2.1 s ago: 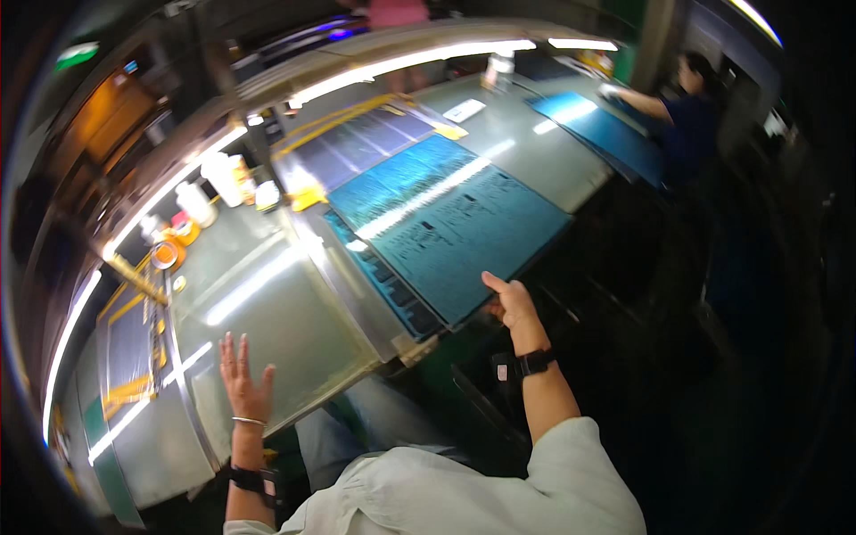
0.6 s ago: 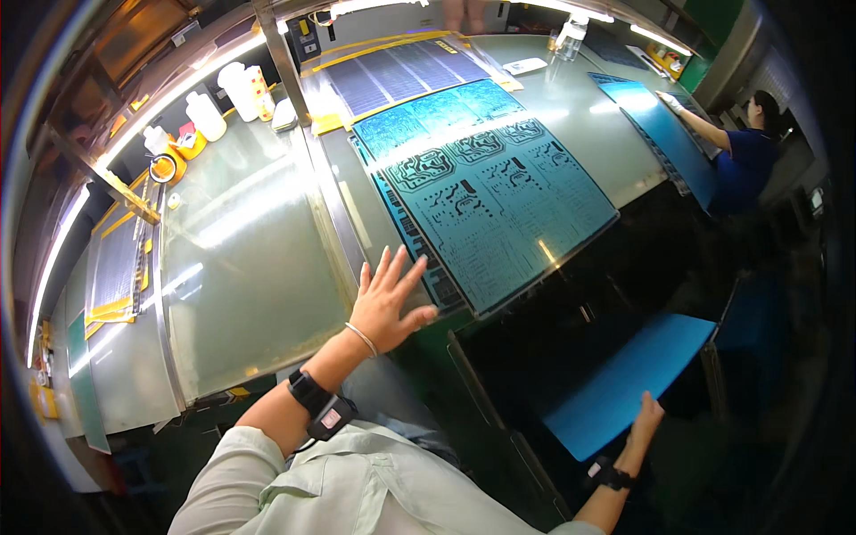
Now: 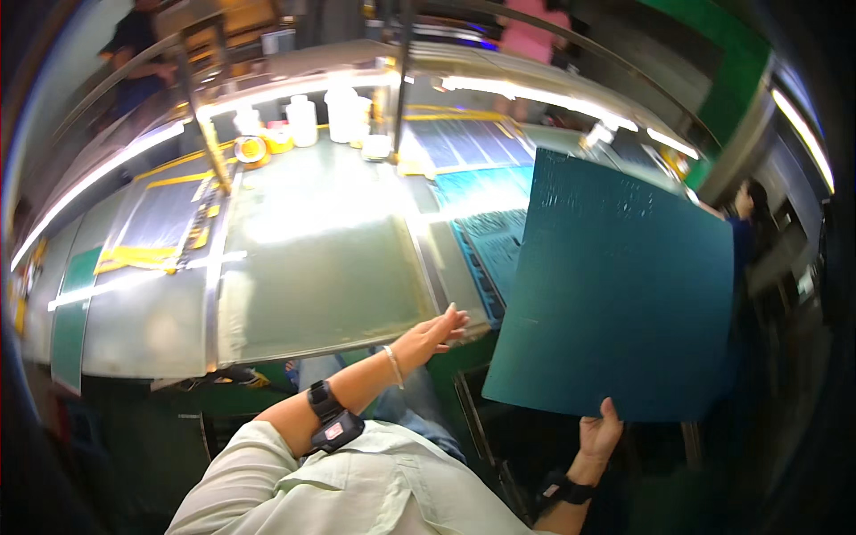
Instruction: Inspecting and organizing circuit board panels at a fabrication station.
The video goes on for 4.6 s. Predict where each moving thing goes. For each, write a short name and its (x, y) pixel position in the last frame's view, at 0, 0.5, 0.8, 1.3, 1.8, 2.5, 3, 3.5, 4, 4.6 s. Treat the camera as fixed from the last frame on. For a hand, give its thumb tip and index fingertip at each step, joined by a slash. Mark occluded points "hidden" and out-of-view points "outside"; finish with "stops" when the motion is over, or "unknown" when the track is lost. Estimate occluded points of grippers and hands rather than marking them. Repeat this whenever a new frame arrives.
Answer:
blue coated circuit board panel: (618, 294) (401, 263) (326, 296) (324, 298) (337, 299) stops
transparent film with black circuit pattern: (488, 221) (488, 221) (488, 221) (522, 228) (530, 211) (464, 257) (336, 279) (323, 283) (327, 284) (320, 298)
left hand: (446, 307)/(463, 314) (276, 282)/(285, 291) (212, 313)/(218, 322) (210, 301)/(215, 312) (469, 306)/(470, 274) (359, 222)/(400, 230) (231, 251)/(235, 246) (209, 263)/(216, 256) (213, 263)/(219, 257) (234, 254)/(225, 238)
right hand: (609, 399)/(616, 383) (482, 339)/(471, 328) (517, 328)/(519, 318) (515, 342)/(519, 325) (598, 227)/(601, 228) (612, 322)/(605, 314) (486, 341)/(486, 342) (471, 344)/(478, 347) (474, 343)/(480, 347) (481, 350)/(476, 335)

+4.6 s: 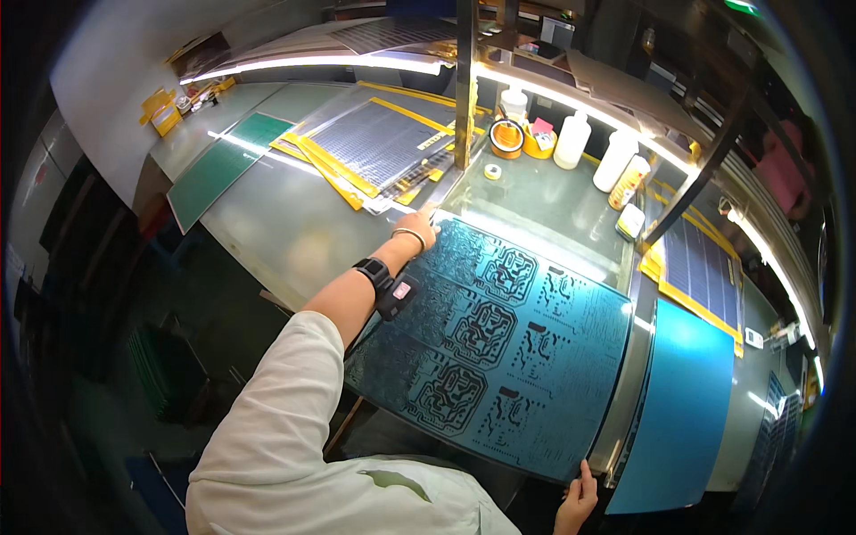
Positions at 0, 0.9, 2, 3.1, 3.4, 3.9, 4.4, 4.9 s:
transparent film with black circuit pattern: (492, 348) (493, 340) (498, 345) (510, 353) (502, 348) (509, 336) (501, 343) (496, 339)
left hand: (429, 227)/(427, 205) (452, 235)/(443, 211) (453, 239)/(440, 211) (451, 231)/(438, 203) (581, 356)/(595, 321) (629, 328)/(631, 299) (538, 482)/(579, 460) (353, 361)/(338, 349)
right hand: (572, 479)/(581, 464) (606, 372)/(621, 343) (623, 304)/(626, 300) (567, 478)/(563, 484) (565, 480)/(563, 488) (559, 483)/(556, 491) (568, 476)/(564, 482) (582, 470)/(576, 477)

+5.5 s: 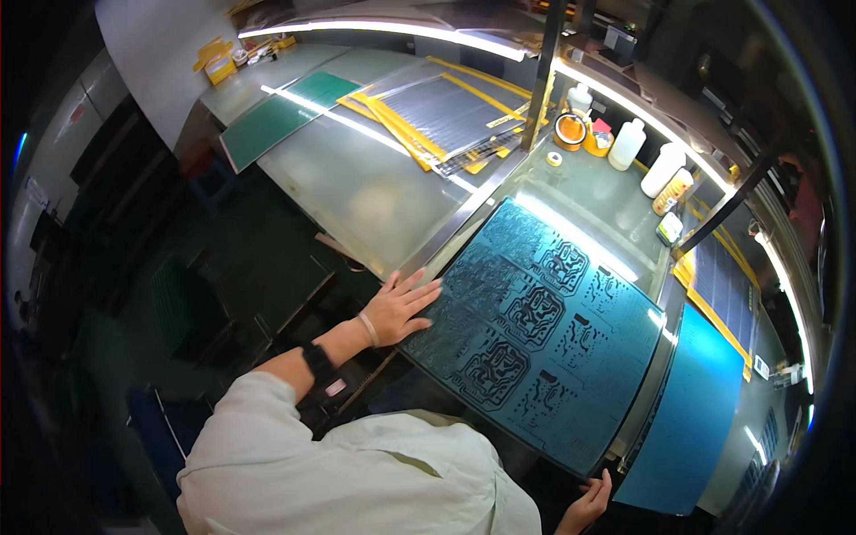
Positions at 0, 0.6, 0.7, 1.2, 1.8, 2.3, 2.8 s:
blue coated circuit board panel: (538, 332) (540, 331) (569, 319) (555, 308) stops
transparent film with black circuit pattern: (538, 332) (543, 334) (575, 324) hidden hidden hidden hidden
blue coated circuit board panel: (687, 415) (687, 415) (687, 415) (687, 415) (679, 415) (692, 468) (686, 434)
left hand: (427, 319)/(440, 291) (394, 274)/(410, 273) (392, 177)/(404, 175) (529, 154)/(514, 160) (573, 380)/(604, 348) (620, 398)/(639, 364) (664, 392)/(667, 418)
right hand: (593, 478)/(609, 463) (640, 451)/(645, 439) (709, 449)/(713, 434) (688, 315)/(676, 320) (668, 506)/(651, 509) outside/(679, 533) (632, 508)/(643, 486)

